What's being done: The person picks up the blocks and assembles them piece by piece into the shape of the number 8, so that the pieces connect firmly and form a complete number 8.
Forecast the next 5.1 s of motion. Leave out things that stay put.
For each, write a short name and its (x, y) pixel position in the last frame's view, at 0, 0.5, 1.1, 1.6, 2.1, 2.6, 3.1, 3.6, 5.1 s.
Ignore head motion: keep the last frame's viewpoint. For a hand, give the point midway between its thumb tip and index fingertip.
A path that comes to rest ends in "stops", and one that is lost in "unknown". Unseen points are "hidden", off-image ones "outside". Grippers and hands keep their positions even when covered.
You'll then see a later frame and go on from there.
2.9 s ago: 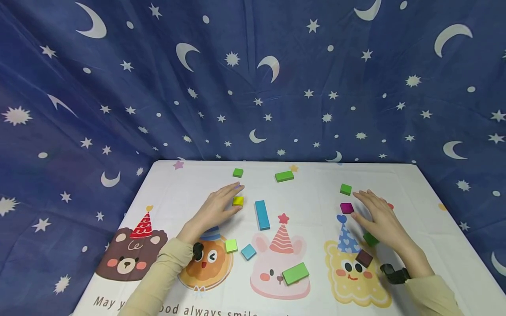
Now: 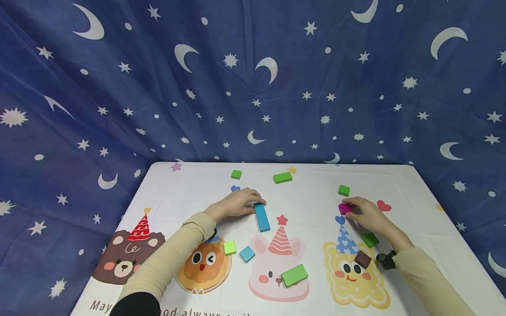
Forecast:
long blue block: (262, 217) (262, 218) (265, 216) (267, 213) (269, 213) (270, 214) (274, 215) (276, 214) (283, 216)
small magenta block: (345, 208) (345, 210) (345, 210) (345, 209) (343, 209) (342, 210) (338, 209) (335, 208) (311, 209)
left hand: (260, 208) (259, 208) (260, 208) (261, 208) (261, 211) (261, 213) (264, 214) (267, 215) (273, 217)
right hand: (343, 208) (343, 209) (344, 209) (344, 208) (342, 210) (341, 209) (338, 209) (333, 208) (310, 209)

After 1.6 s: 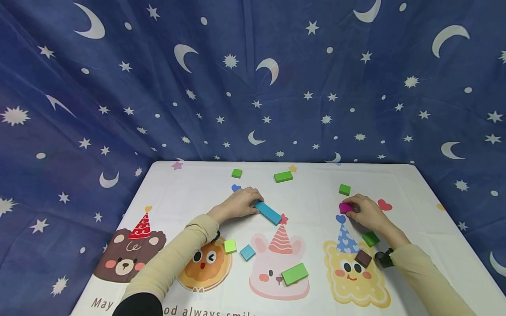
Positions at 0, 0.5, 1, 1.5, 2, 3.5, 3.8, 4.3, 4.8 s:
long blue block: (268, 212) (270, 213) (271, 213) (275, 214) (277, 214) (284, 215) stops
small magenta block: (345, 208) (344, 209) (342, 209) (339, 209) (335, 207) (312, 208) (308, 208) (304, 207) (302, 206)
left hand: (261, 207) (261, 210) (262, 212) (265, 213) (267, 214) (273, 216) stops
right hand: (344, 207) (343, 209) (341, 208) (338, 208) (334, 207) (311, 208) (307, 208) (303, 208) (301, 208)

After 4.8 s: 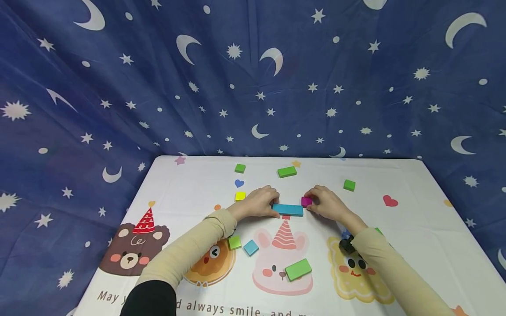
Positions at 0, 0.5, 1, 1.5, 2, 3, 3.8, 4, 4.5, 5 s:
right hand: (306, 203) (305, 203) (305, 203) (306, 203) (306, 203) (325, 198) (343, 185) (346, 182) stops

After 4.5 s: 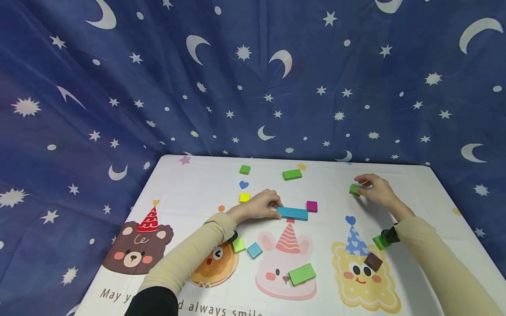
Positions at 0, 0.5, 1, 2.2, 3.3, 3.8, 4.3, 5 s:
small green block: (355, 190) (355, 189) (355, 189) (356, 189) (348, 189) (341, 188) (336, 188) (327, 188)
right hand: (355, 185) (355, 187) (354, 188) (355, 189) (347, 188) (341, 187) (335, 187) (326, 187)

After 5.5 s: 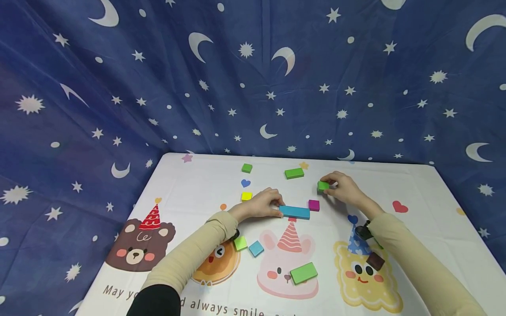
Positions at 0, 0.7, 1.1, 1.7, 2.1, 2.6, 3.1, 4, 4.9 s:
small green block: (323, 187) (315, 189) (313, 191) stops
right hand: (322, 186) (315, 189) (312, 191) stops

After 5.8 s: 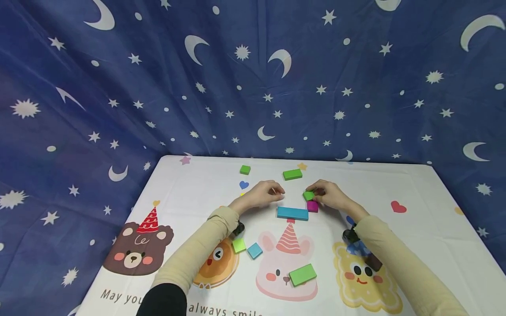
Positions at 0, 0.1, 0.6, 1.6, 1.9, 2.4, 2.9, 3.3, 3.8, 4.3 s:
green rectangular block: (293, 175) (293, 175) (293, 175) (293, 175) (293, 174) (293, 174) (293, 174) (292, 176) (290, 180) (290, 185)
left hand: (283, 196) (283, 194) (283, 185) (284, 172) (286, 174) (287, 175) (287, 175) (286, 177) (284, 179) (284, 184)

